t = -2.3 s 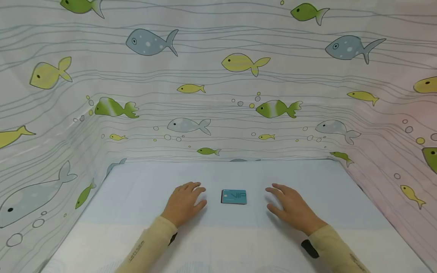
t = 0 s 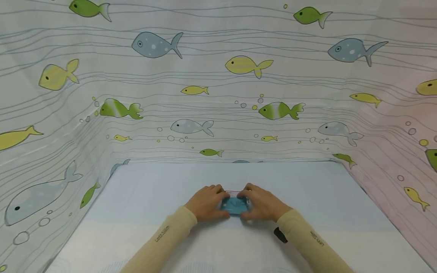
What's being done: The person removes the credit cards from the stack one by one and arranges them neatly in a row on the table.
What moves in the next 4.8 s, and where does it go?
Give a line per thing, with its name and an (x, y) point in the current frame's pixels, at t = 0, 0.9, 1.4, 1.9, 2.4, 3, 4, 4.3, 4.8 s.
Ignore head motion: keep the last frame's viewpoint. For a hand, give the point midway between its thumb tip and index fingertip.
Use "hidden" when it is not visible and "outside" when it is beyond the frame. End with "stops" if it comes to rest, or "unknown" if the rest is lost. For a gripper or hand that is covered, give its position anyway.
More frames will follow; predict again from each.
blue VIP card: (235, 206) (196, 223) (176, 230) (175, 232) (175, 233) (186, 238) stops
left hand: (225, 207) (187, 225) (168, 232) (166, 235) (166, 236) (178, 224) (221, 200) (228, 198) (228, 199)
right hand: (236, 208) (199, 227) (180, 234) (178, 236) (178, 236) (188, 225) (241, 200) stops

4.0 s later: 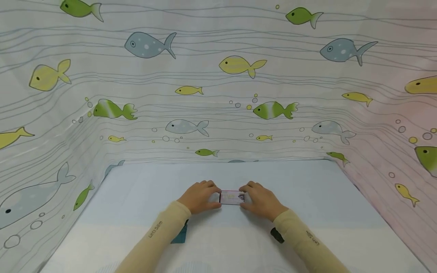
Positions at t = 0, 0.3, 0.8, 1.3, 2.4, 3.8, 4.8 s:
silver-white VIP card: (232, 197) (233, 197) (233, 197) (233, 198) (233, 197) (215, 222) (206, 234)
left hand: (217, 200) (223, 198) (224, 199) (224, 199) (223, 199) (203, 224) (194, 237)
right hand: (236, 199) (236, 199) (235, 200) (235, 199) (235, 199) (218, 224) (208, 237)

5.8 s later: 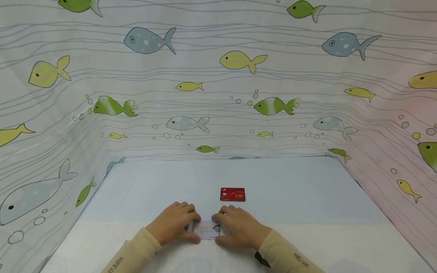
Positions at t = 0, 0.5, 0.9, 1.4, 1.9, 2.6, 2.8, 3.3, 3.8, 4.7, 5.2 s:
red VIP card: (232, 194) (232, 194) (232, 194) (233, 194) (233, 194) (234, 194) (233, 194) (234, 193) (234, 193) (235, 211) (240, 222)
left hand: (196, 232) (206, 215) (215, 200) (224, 195) (225, 195) (225, 196) (225, 195) (225, 195) (225, 193) (225, 212) (231, 224)
right hand: (210, 231) (223, 221) (238, 206) (240, 197) (236, 195) (237, 196) (237, 197) (237, 196) (238, 196) (240, 214) (245, 226)

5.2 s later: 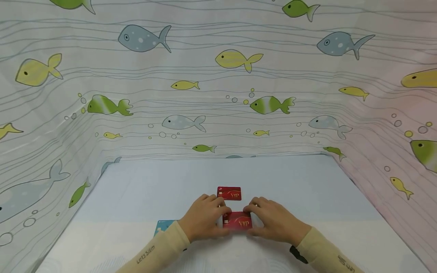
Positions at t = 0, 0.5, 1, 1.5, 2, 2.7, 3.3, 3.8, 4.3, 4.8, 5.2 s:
red VIP card: (237, 221) (235, 227) stops
left hand: (227, 223) (225, 230) (224, 232) (224, 232) (223, 228) (215, 202) (219, 194) stops

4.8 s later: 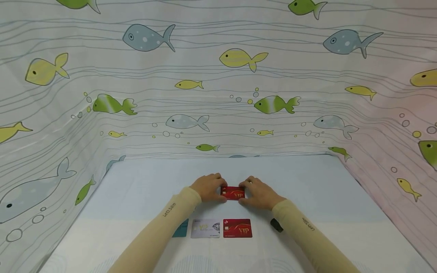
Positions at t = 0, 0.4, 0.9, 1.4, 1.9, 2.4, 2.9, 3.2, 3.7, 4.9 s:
red VIP card: (233, 193) (233, 193) (234, 193) (233, 193) (235, 194) (238, 197) (245, 202) (253, 209) (263, 218) (270, 227)
left hand: (223, 194) (223, 194) (222, 194) (222, 194) (224, 195) (228, 199) (235, 204) (241, 211) (251, 220) (258, 231)
right hand: (235, 196) (235, 196) (235, 195) (235, 196) (237, 197) (239, 202) (248, 205) (255, 212) (265, 221) (272, 231)

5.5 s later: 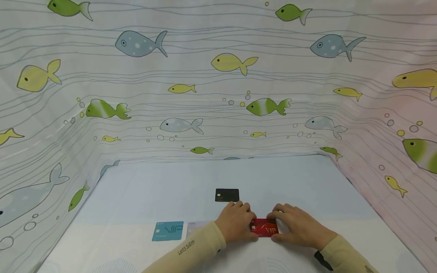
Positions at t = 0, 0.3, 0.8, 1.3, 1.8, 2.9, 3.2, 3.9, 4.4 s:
left hand: (252, 231) (252, 230) (252, 230) (251, 224) (228, 204) (218, 196) stops
right hand: (266, 230) (265, 230) (266, 231) (266, 230) (263, 227) (240, 200) (232, 197) stops

